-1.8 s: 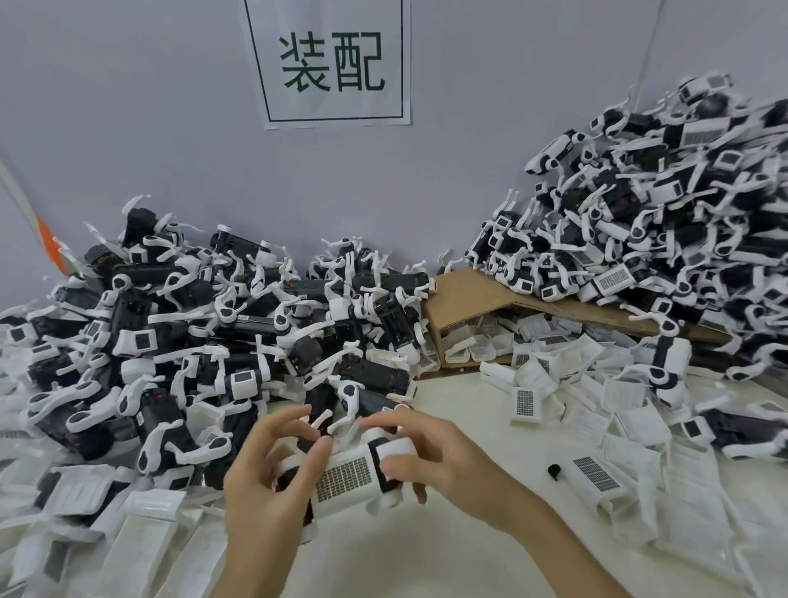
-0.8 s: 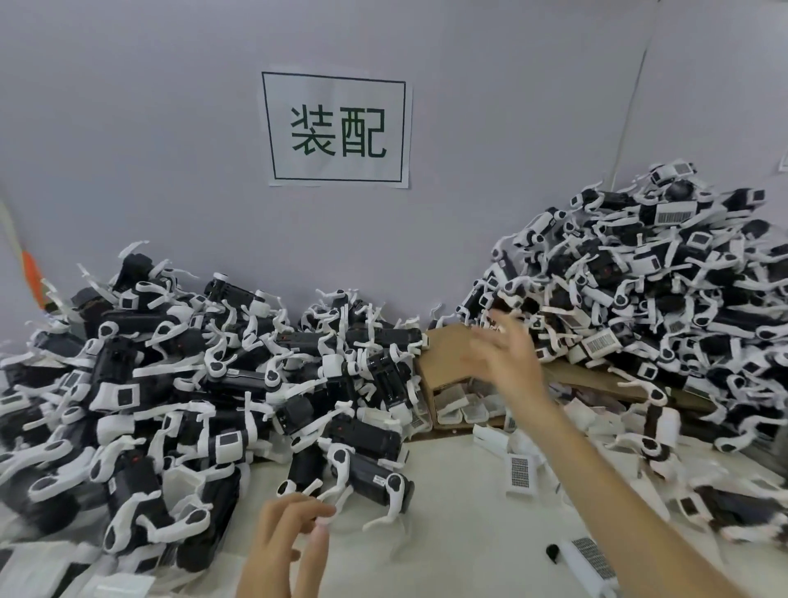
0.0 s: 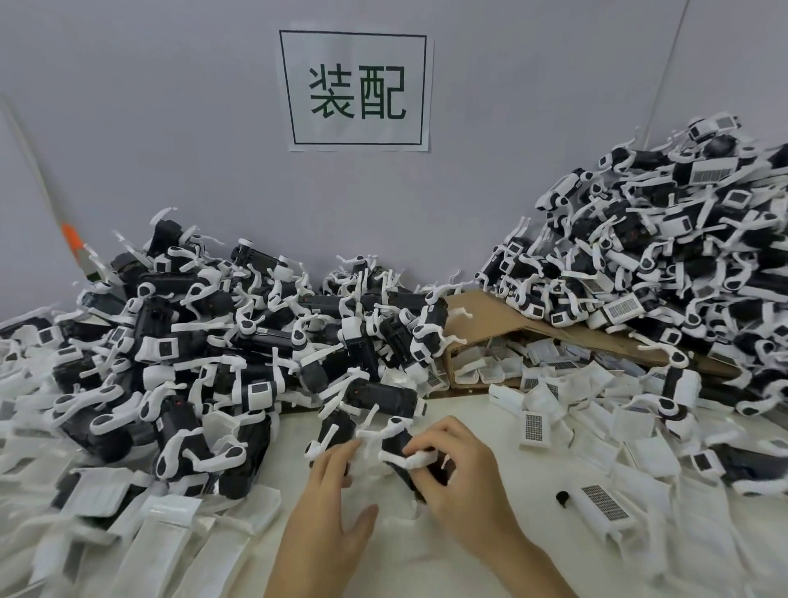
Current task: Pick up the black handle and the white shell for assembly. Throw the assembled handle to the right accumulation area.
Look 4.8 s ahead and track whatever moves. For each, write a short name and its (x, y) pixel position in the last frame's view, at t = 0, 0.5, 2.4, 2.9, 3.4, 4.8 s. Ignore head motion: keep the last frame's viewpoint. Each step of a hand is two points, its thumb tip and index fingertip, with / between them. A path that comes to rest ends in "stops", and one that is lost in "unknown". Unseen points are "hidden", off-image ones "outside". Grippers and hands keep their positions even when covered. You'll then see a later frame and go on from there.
assembled black and white handle: (430, 330) (424, 373) hidden (609, 403) hidden hidden
right hand: (409, 460)/(402, 456) (410, 398)/(407, 362) unknown

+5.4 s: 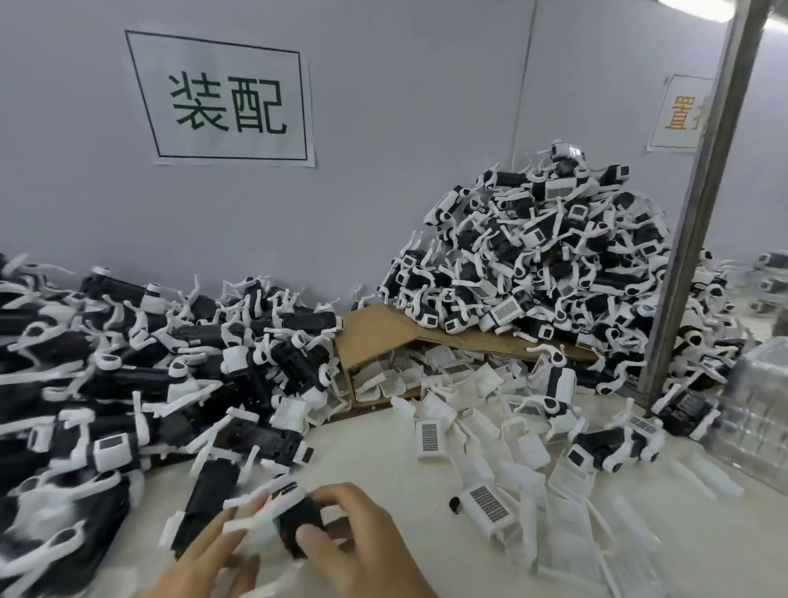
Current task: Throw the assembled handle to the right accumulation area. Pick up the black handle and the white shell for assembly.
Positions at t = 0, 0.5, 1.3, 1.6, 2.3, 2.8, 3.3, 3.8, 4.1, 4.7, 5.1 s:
black handle with white legs: (290, 511) (299, 513) outside (277, 535) (232, 535) (237, 536) (262, 543) (267, 551) (265, 550) (263, 551) (273, 540)
white shell with grid panel: (430, 438) (430, 438) (430, 438) (430, 438) (428, 437) (397, 472) (308, 502) (301, 519) (294, 517) (286, 524) (284, 521)

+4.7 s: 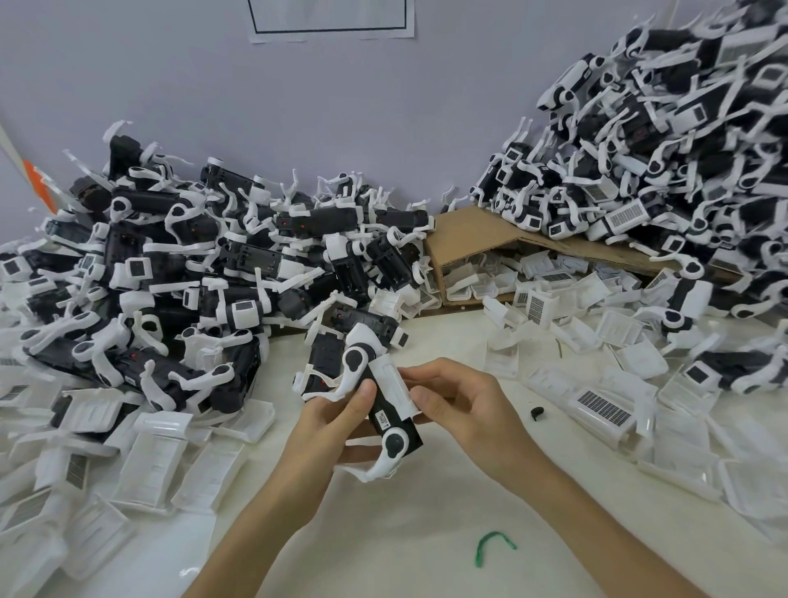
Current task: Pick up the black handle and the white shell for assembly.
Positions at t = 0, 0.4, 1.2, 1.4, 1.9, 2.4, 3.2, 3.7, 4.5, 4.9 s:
black handle with white legs: (383, 397) (391, 391) (380, 394) (378, 399) (381, 397) (387, 407) (385, 406) (400, 382) (390, 387) (395, 379)
white shell with grid panel: (394, 386) (396, 381) (388, 394) (387, 399) (389, 395) (396, 405) (393, 404) (405, 388) (392, 395) (391, 391)
left hand: (377, 378)/(402, 380) (367, 374)/(408, 382) (388, 392)/(404, 377) (388, 398)/(409, 381) (388, 397)/(406, 370) (382, 381)/(406, 366) (395, 411)/(409, 365) (396, 399)/(414, 377) (408, 419)/(414, 389) (394, 418)/(408, 383)
right hand: (410, 391)/(397, 374) (409, 383)/(385, 382) (401, 396)/(368, 389) (399, 394)/(368, 390) (406, 389)/(372, 389) (399, 397)/(361, 404) (399, 397)/(361, 401) (405, 392)/(390, 378) (398, 403)/(390, 389) (388, 412)/(409, 364)

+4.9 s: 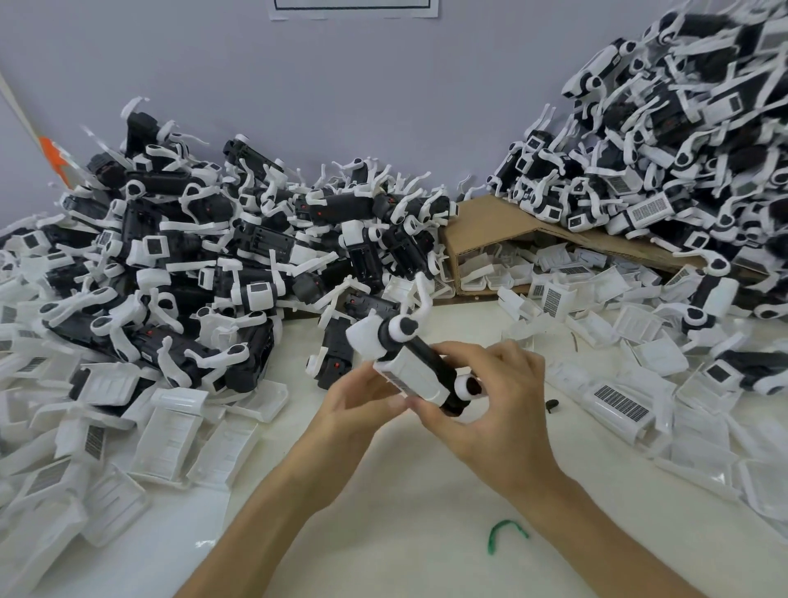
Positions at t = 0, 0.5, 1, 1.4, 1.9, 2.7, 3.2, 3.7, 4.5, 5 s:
black handle with white legs: (412, 365) (406, 379) (398, 381) (395, 380) (384, 386) (403, 394) (410, 405) (411, 375) (476, 374) hidden
white shell with grid panel: (408, 376) (401, 385) (393, 389) (392, 390) (385, 393) (392, 415) (394, 416) (403, 386) (480, 363) hidden
left hand: (410, 403)/(424, 370) (403, 373)/(426, 376) (397, 366)/(436, 367) (416, 382)/(428, 366) (413, 391)/(424, 374) (419, 414)/(417, 388) (408, 423)/(401, 411) (420, 400)/(403, 353) (361, 383)/(331, 343) unknown
right hand: (405, 397)/(427, 350) (404, 402)/(425, 369) (400, 404)/(414, 376) (395, 394)/(388, 380) (398, 403)/(384, 376) (418, 414)/(402, 366) (404, 422)/(407, 382) (421, 379)/(435, 334) (503, 397)/(483, 393) unknown

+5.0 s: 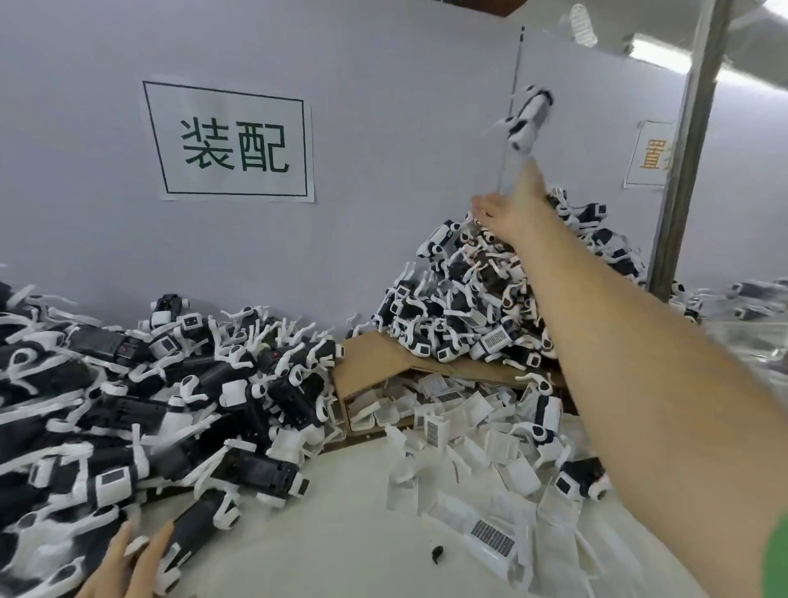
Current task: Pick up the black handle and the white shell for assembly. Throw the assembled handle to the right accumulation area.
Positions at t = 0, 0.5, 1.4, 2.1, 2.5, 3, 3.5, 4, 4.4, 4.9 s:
black handle with white legs: (195, 528) (223, 531) (286, 538) (251, 570) (245, 567) (262, 563) (275, 568) (277, 565) (268, 573) (262, 576)
white shell with grid panel: hidden hidden hidden (365, 529) (305, 552) (297, 542) (289, 556) (284, 554) (275, 568) (268, 576)

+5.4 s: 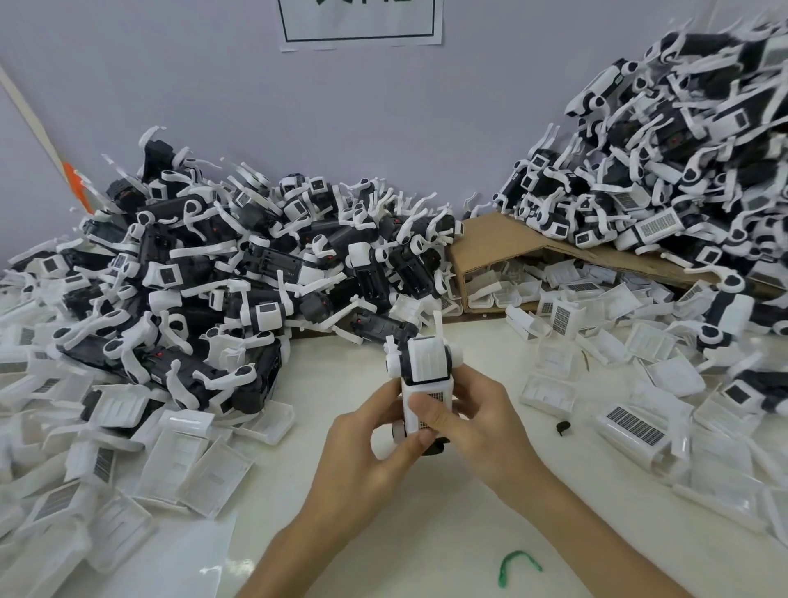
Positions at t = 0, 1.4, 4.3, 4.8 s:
black handle with white legs: (380, 328) (380, 328) (394, 337) (406, 393)
left hand: (434, 422)/(435, 389) (430, 417)/(425, 373) (390, 355)/(378, 321) (401, 415)/(387, 350)
right hand: (405, 395)/(401, 363) (409, 396)/(403, 367) (394, 368)/(406, 328) (443, 383)/(423, 374)

